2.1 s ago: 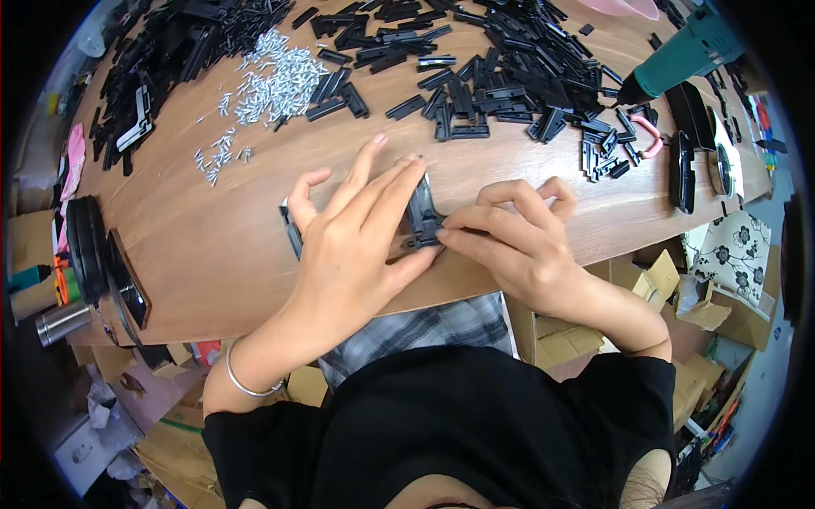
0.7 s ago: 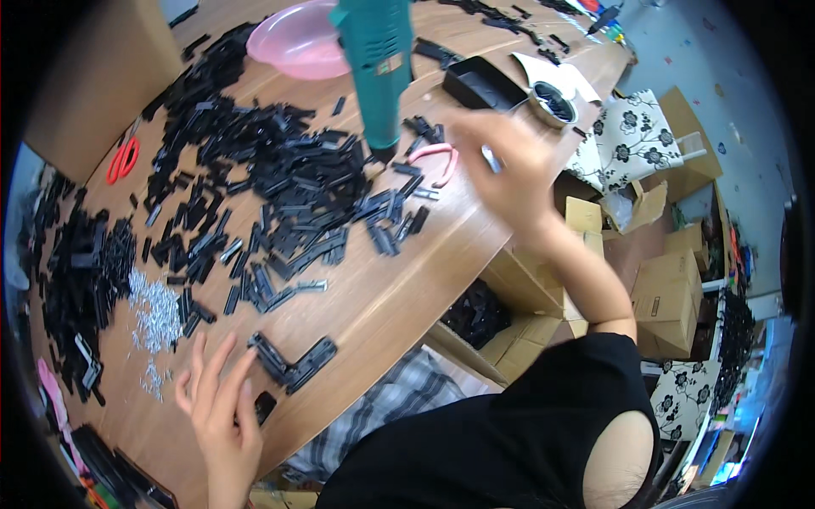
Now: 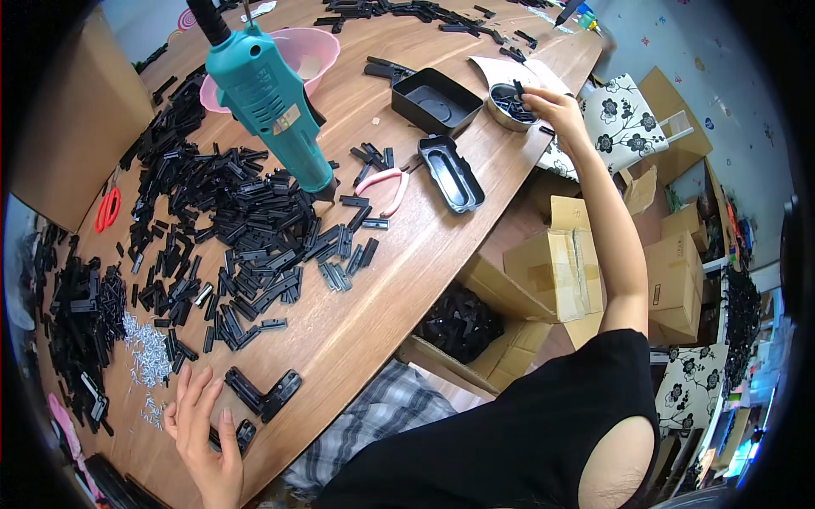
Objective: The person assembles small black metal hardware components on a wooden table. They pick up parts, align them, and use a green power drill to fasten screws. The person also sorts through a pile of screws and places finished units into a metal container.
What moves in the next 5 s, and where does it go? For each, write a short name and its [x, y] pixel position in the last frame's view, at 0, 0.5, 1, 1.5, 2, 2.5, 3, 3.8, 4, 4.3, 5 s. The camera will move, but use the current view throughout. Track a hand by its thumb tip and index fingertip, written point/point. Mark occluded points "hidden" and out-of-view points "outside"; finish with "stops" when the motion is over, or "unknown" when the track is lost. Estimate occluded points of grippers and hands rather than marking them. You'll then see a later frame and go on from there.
teal electric screwdriver: [274, 112] [274, 112] [274, 112] [274, 112] [312, 83] [209, 452] [223, 474] [227, 440] [239, 439] [243, 457] [218, 438]
black L-shaped frame assembly: [264, 398] [264, 398] [264, 398] [264, 398] [264, 398] [264, 398] [264, 398] [270, 396] [236, 380] [250, 382] [285, 386]
small black rectangular insert: [520, 89] [328, 277] [240, 438] hidden hidden hidden hidden hidden hidden hidden hidden
right hand: [524, 97]/[518, 91] [353, 280]/[334, 264] [257, 429]/[241, 429] [279, 415]/[243, 413] [280, 115]/[301, 94] [191, 423]/[158, 394] [213, 450]/[223, 440] [219, 420]/[209, 409] [210, 431]/[234, 425] [233, 450]/[223, 429] [226, 426]/[189, 407]

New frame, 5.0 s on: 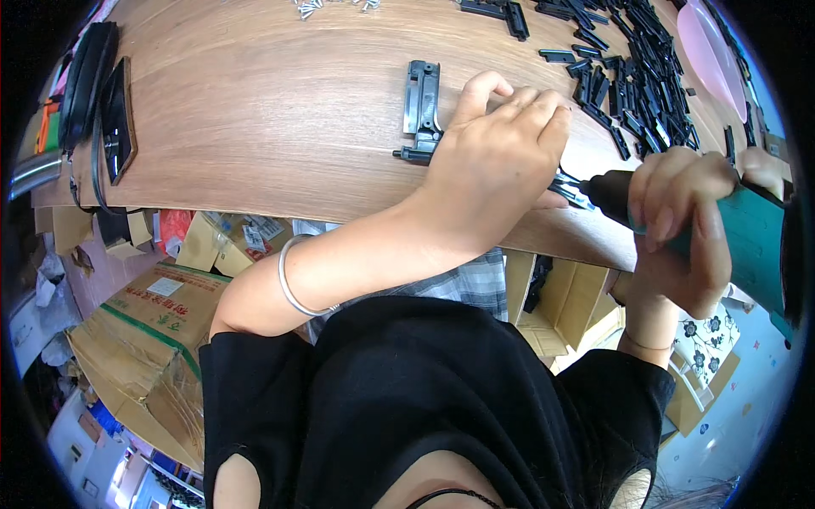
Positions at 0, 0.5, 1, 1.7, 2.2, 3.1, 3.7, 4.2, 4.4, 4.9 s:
teal electric screwdriver: [719, 229] [727, 208] [725, 178] [672, 156] [670, 111] [772, 157] stops
black L-shaped frame assembly: [567, 186] [558, 170] [558, 170] [558, 170] [558, 170] [580, 281] hidden hidden hidden hidden
black L-shaped frame assembly: [422, 127] [422, 127] [422, 127] [449, 136] [452, 136] [561, 260] hidden hidden hidden hidden
left hand: [556, 201]/[570, 111] outside [467, 86]/[465, 67] [471, 168]/[450, 48] [469, 168]/[449, 67] [551, 294]/[600, 266] [606, 342]/[647, 327] [616, 305]/[653, 291] [621, 297]/[656, 283] [643, 298]/[660, 282]
right hand: [713, 224]/[729, 163] [768, 218]/[753, 182] [765, 172]/[742, 134] [546, 106]/[548, 8] [587, 74]/outside [615, 332]/[650, 272] [710, 291]/[713, 283] [723, 255]/[724, 249] [723, 266]/[728, 262] [721, 263]/[726, 251]

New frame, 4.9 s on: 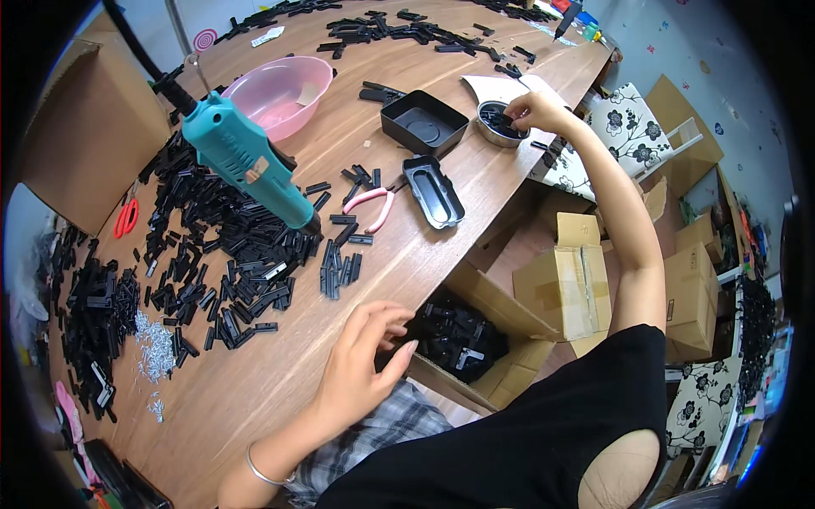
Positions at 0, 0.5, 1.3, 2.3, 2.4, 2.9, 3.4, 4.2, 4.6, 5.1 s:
handful of small black parts: hidden hidden [476, 156] [469, 154] [472, 156] [468, 164] [463, 175] [459, 169] [453, 167] [468, 156]
left hand: [412, 346]/[410, 317] [458, 160]/[471, 172] [464, 133]/[481, 139] [460, 129]/[480, 135] [461, 128]/[482, 134] [459, 140]/[475, 144] [455, 148]/[472, 154] [442, 139]/[469, 144] [447, 142]/[461, 145] [448, 130]/[475, 131]
right hand: [515, 130]/[506, 117] [520, 118]/[512, 108] [514, 131]/[506, 121] [504, 122]/[499, 115] [501, 124]/[496, 119] [512, 137]/[501, 130] [505, 139]/[505, 135] [493, 105]/[494, 106] [496, 123]/[493, 116] [495, 116]/[489, 111]

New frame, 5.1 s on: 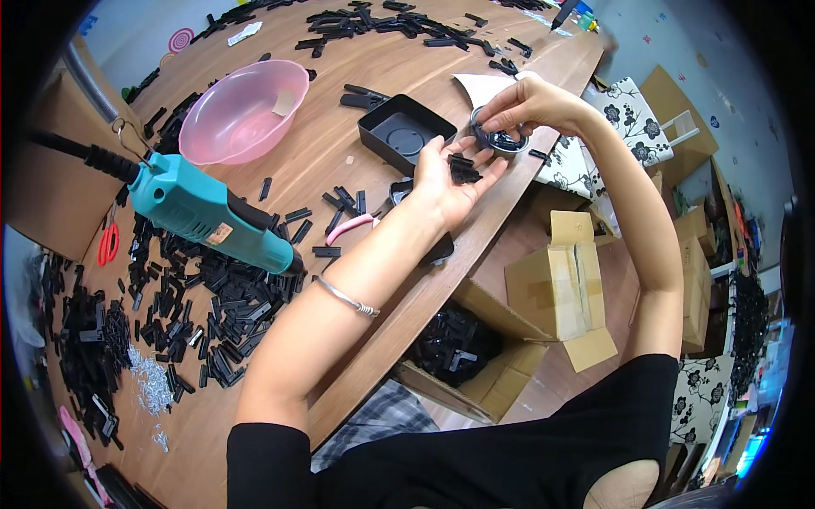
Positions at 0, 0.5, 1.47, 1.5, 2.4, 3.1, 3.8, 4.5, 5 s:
handful of small black parts: [463, 168] [423, 183] [393, 210] [391, 210] [447, 165] [421, 192] [320, 314] hidden hidden
left hand: [442, 139]/[471, 140] [414, 153]/[440, 153] [385, 177]/[413, 176] [384, 177]/[413, 176] [421, 138]/[459, 133] [408, 159]/[438, 159] [307, 266]/[336, 278] [197, 250]/[183, 253] [200, 256]/[190, 260]
right hand: [494, 122]/[487, 116] [492, 143]/[490, 131] [491, 119]/[491, 110] [490, 119]/[490, 109] [487, 114]/[487, 116] [507, 111]/[506, 109] [508, 128]/[513, 124] [509, 119]/[510, 120] [519, 128]/[513, 121]

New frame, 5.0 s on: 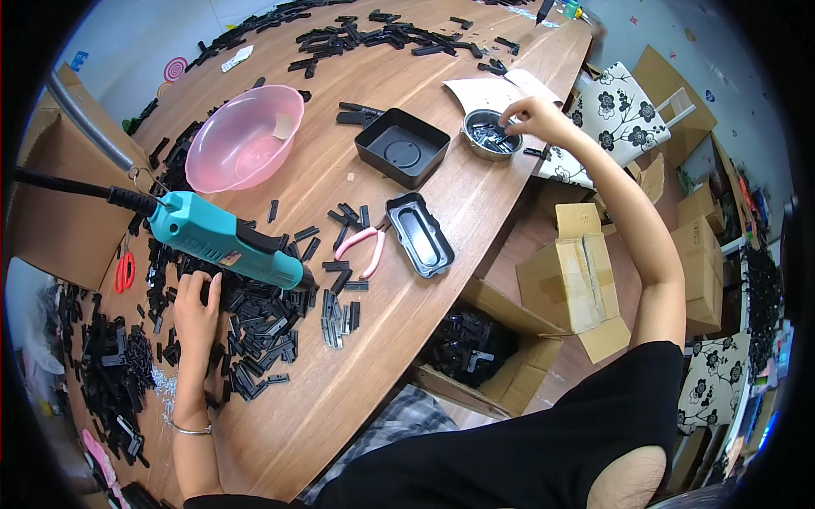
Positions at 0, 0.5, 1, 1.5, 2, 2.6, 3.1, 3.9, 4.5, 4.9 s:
handful of small black parts: hidden hidden hidden [429, 238] [437, 226] [430, 206] [449, 193] [450, 182] [442, 194] [432, 187]
left hand: [216, 279]/[207, 283] [212, 279]/[205, 285] [212, 278]/[206, 286] [407, 197]/[442, 192] [418, 188]/[450, 189] [424, 169]/[441, 173] [436, 160]/[461, 160] [445, 152]/[461, 155] [437, 162]/[454, 163] [419, 153]/[442, 153]
right hand: [509, 129]/[502, 123] [519, 94]/[515, 99] [503, 143]/[510, 135] [487, 127]/[484, 123] [502, 131]/[509, 119] [514, 136]/[510, 132] [513, 143]/[515, 132] [508, 129]/[502, 122] [506, 133]/[506, 124] [488, 118]/[487, 107]

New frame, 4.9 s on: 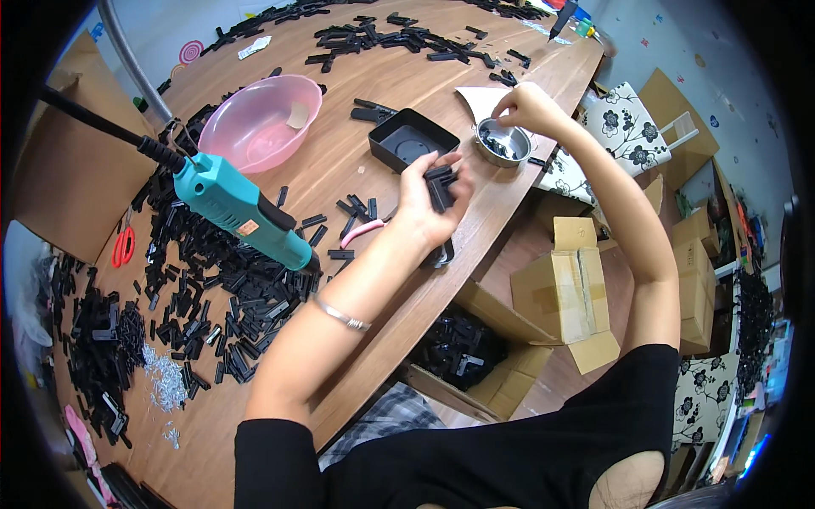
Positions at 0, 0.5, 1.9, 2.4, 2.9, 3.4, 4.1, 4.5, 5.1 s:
round metal bowl: [502, 143] [502, 143] [510, 146] [498, 143] [433, 305] [289, 475] [227, 475] [225, 468] [232, 464]
handful of small black parts: [439, 187] [272, 312] hidden hidden hidden hidden hidden hidden hidden
left hand: [430, 154]/[452, 155] [291, 280]/[285, 307] [288, 294]/[289, 295] [438, 257]/[437, 253] [384, 348]/[370, 297] [294, 496]/[257, 463] [235, 489]/[203, 467] [230, 481]/[203, 465] [232, 471]/[226, 464]
right hand: [496, 127]/[496, 116] [498, 143]/[498, 138] [513, 158]/[520, 151] [516, 147]/[533, 152] [456, 267]/[455, 263] [299, 469]/[285, 466] [238, 439]/[225, 434] [233, 420]/[216, 416] [231, 443]/[221, 442]

